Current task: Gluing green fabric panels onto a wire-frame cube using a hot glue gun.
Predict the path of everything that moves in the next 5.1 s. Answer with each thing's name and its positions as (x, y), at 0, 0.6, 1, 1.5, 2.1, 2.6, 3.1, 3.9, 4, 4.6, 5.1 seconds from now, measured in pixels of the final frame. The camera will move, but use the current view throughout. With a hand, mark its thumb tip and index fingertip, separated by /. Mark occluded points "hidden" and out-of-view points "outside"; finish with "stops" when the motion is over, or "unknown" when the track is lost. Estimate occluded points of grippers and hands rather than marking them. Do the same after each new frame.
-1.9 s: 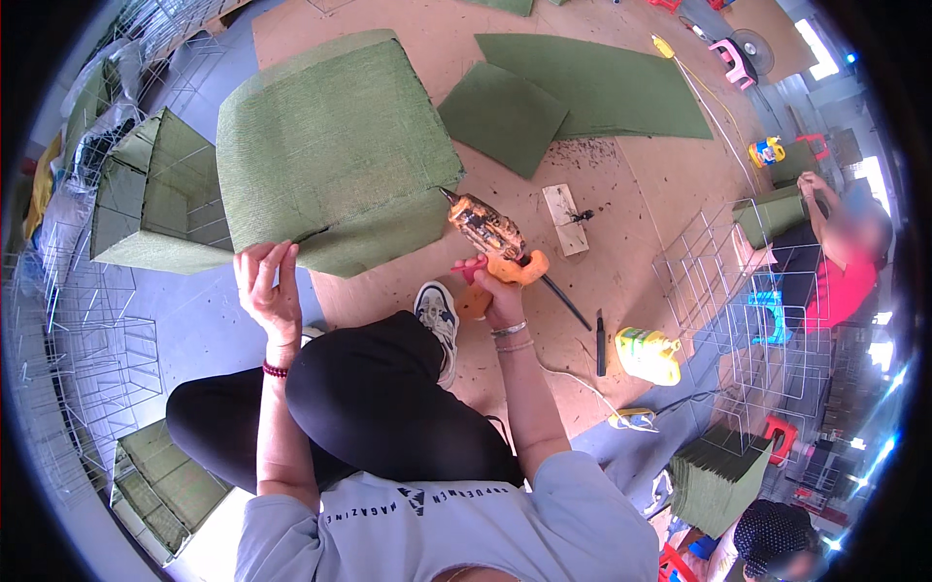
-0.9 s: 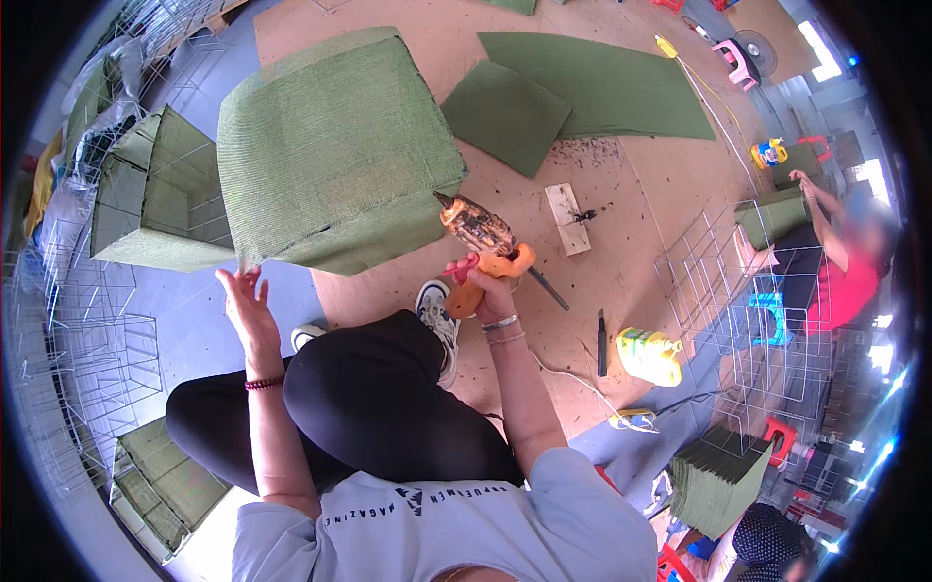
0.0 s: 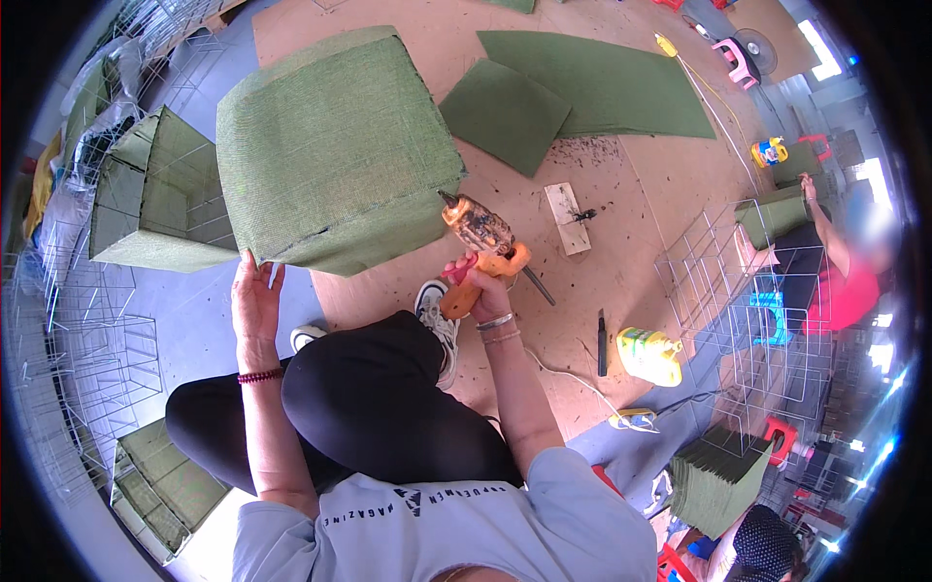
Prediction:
orange hot glue gun: (485, 242) (519, 237) (503, 236) (514, 241) (511, 242) (509, 242) (511, 243) (524, 238) (528, 239) (506, 231) (501, 238)
right hand: (469, 274)/(468, 258) (495, 263)/(498, 249) (485, 263)/(487, 249) (489, 269)/(495, 254) (485, 269)/(490, 257) (486, 270)/(493, 258) (489, 270)/(494, 258) (498, 263)/(504, 253) (500, 263)/(506, 253) (489, 260)/(488, 243) (494, 255)/(483, 247)

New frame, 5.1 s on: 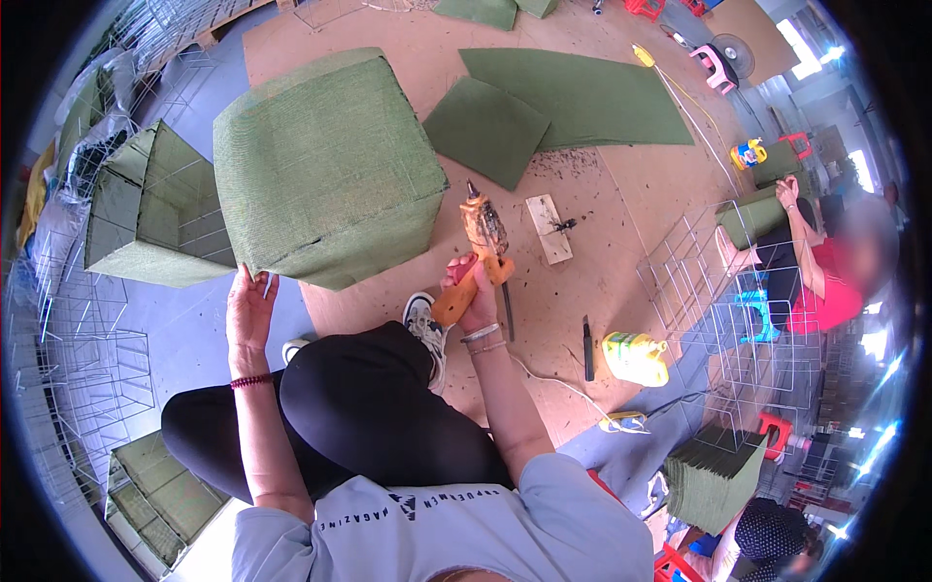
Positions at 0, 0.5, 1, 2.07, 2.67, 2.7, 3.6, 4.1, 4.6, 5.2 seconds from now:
green fabric-covered wire cube: (328, 166) (330, 166) (328, 170) (325, 172) (326, 162) (327, 160) (341, 154) (335, 165) (351, 169) (346, 173)
orange hot glue gun: (485, 247) (487, 251) (452, 260) (441, 260) (486, 222) (486, 221) (521, 118) (529, 266) (516, 189) (549, 259)
left hand: (239, 267)/(250, 266) (245, 266)/(255, 264) (247, 266)/(257, 263) (247, 267)/(257, 263) (239, 258)/(256, 240) (236, 248)/(254, 231) (232, 227)/(250, 207) (221, 228)/(236, 217) (270, 264)/(275, 263) (324, 249)/(330, 221)
right hand: (478, 264)/(468, 256) (479, 270)/(468, 263) (443, 283)/(435, 270) (434, 285)/(424, 274) (467, 230)/(460, 211) (467, 228)/(461, 209) (504, 121)/(505, 111) (504, 274)/(509, 252) (491, 193)/(498, 177) (528, 289)/(527, 259)

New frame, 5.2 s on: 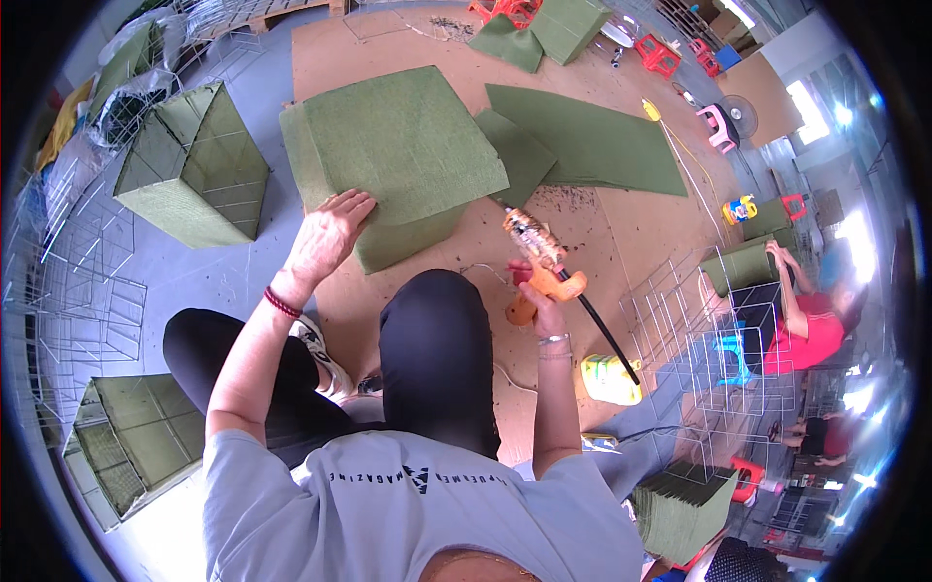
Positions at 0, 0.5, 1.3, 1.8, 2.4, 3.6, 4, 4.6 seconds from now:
orange hot glue gun: (542, 262) (481, 255) (448, 238) (441, 237) (453, 232) (457, 233) (467, 230) (486, 228)
left hand: (359, 219)/(369, 196) (351, 180)/(352, 185) (355, 177)/(363, 182) unknown
right hand: (522, 284)/(523, 261) (476, 273)/(465, 259) (479, 245)/(454, 239) (466, 238)/(442, 238) (478, 237)/(458, 233) (479, 235)/(459, 233) (490, 232)/(468, 231) (508, 227)/(485, 229)

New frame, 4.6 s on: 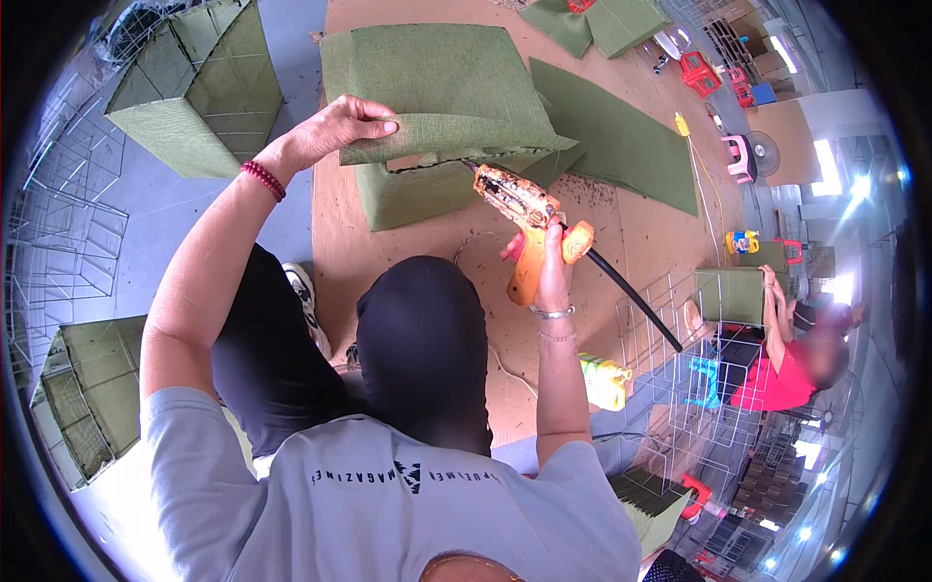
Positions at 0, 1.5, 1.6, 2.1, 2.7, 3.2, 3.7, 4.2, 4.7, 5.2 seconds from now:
orange hot glue gun: (532, 217) (563, 215) (566, 216) (578, 216) (592, 213) (589, 214) (580, 218) (573, 221) (559, 220) (542, 223)
right hand: (558, 224)/(528, 217) (588, 221)/(557, 218) (591, 221)/(559, 218) (604, 221)/(571, 215) (614, 219)/(586, 218) (609, 220)/(584, 220) (599, 226)/(573, 225) (593, 227)/(566, 226) (580, 230)/(554, 229) (566, 233)/(533, 233)

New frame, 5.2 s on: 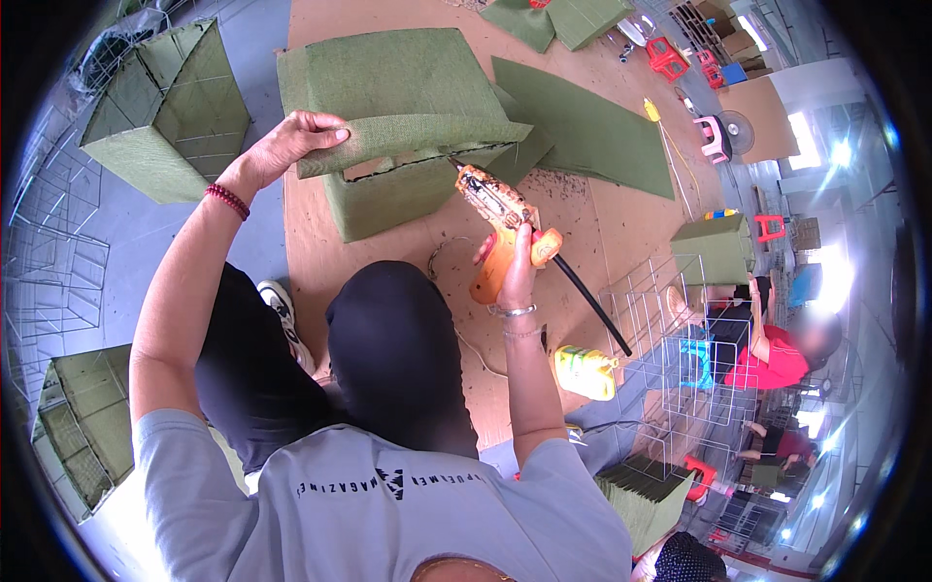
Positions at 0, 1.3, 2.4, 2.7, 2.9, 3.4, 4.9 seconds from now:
orange hot glue gun: (505, 218) (466, 220) (431, 224) (437, 225) (438, 229) (420, 222) (452, 223)
right hand: (531, 226)/(498, 229) (487, 229)/(461, 235) (447, 235)/(440, 229) (450, 238)/(444, 228) (449, 240)/(441, 236) (428, 239)/(428, 234) (482, 227)/(453, 233)

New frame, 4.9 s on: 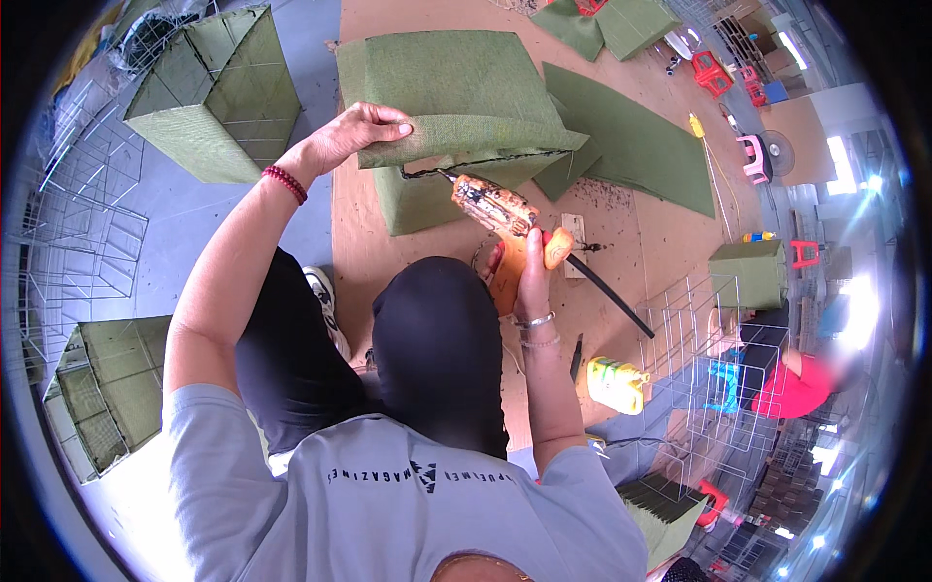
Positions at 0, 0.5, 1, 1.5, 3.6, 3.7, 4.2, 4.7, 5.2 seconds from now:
green fabric-covered wire cube: (450, 121) (452, 120) (450, 121) (461, 114) (429, 100) stops
orange hot glue gun: (505, 224) (490, 227) (526, 228) (573, 267) (583, 269) stops
left hand: (411, 129)/(415, 138) (414, 129)/(416, 136) (410, 128)/(412, 140) (396, 131)/(397, 143) (440, 170)/(442, 170) (447, 171)/(446, 169) (455, 180)/(453, 171) (456, 180)/(456, 175) (436, 170)/(438, 169)
right hand: (535, 230)/(506, 235) (499, 243)/(497, 238) (545, 240)/(520, 239) (592, 281)/(572, 266) (473, 195)/(469, 194) (475, 195)/(471, 192) (477, 195)/(475, 192) (478, 187)/(476, 183) (481, 184)/(479, 182)

